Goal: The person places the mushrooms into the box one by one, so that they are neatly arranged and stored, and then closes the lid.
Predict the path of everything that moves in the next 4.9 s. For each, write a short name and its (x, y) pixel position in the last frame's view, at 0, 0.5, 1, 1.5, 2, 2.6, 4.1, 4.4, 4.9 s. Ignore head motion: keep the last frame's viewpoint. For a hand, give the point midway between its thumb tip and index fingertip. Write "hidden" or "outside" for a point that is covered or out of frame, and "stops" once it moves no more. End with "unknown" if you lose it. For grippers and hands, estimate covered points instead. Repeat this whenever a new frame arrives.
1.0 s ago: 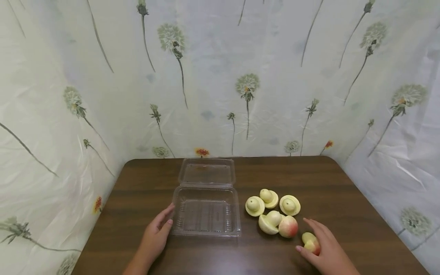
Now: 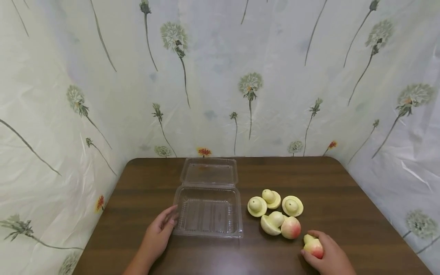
pale yellow mushroom with red-tinged cap: (313, 247) (313, 246) (311, 242) (308, 238) (300, 235) (289, 233) (248, 232) (242, 233) (236, 230)
right hand: (309, 238) (309, 237) (306, 231) (303, 226) (297, 223) (285, 222) (247, 224) (241, 226) (235, 223)

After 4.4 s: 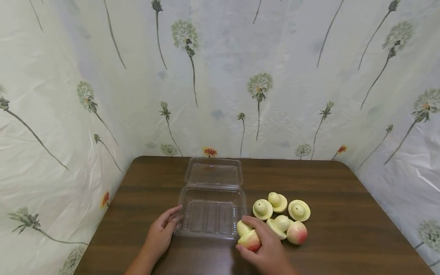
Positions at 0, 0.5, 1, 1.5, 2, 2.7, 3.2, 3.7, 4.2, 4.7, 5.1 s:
pale yellow mushroom with red-tinged cap: (248, 237) (242, 233) (237, 229) (230, 227) (224, 227) (216, 224) (212, 224) (208, 222) (204, 221) (200, 220) (197, 220)
right hand: (247, 229) (241, 225) (236, 221) (229, 220) (223, 220) (218, 218) (214, 218) (210, 215) (206, 216) (203, 216) (200, 215)

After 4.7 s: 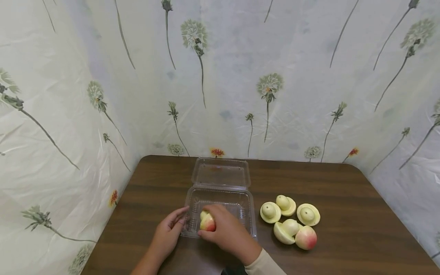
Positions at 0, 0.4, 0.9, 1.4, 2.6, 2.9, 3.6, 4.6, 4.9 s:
pale yellow mushroom with red-tinged cap: (207, 222) (204, 221) (202, 221) (200, 221) (197, 225) (197, 225) (197, 225) stops
right hand: (210, 218) (206, 217) (204, 217) (203, 218) (201, 221) (201, 220) (203, 216) (224, 208) (229, 210)

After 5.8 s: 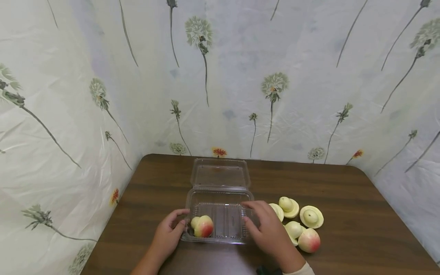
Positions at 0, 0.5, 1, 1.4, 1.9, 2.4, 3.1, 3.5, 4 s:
right hand: (252, 208) (260, 211) (267, 213) (271, 215) (276, 216) (283, 218) (294, 221) (301, 222) (302, 224)

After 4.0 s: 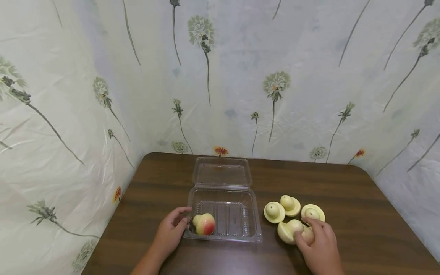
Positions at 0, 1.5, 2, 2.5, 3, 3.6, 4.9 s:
pale yellow mushroom with pink-tinged cap: (308, 235) (309, 234) (309, 234) (309, 235) (310, 233) (312, 231) (296, 229)

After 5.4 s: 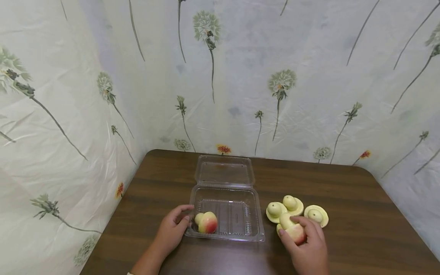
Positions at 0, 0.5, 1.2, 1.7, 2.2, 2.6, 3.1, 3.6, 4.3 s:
pale yellow mushroom with pink-tinged cap: (293, 229) (281, 227) (260, 225) (249, 224) (240, 224) (234, 222) (230, 220) stops
right hand: (290, 221) (279, 219) (259, 218) (249, 219) (240, 220) (234, 218) (230, 217) stops

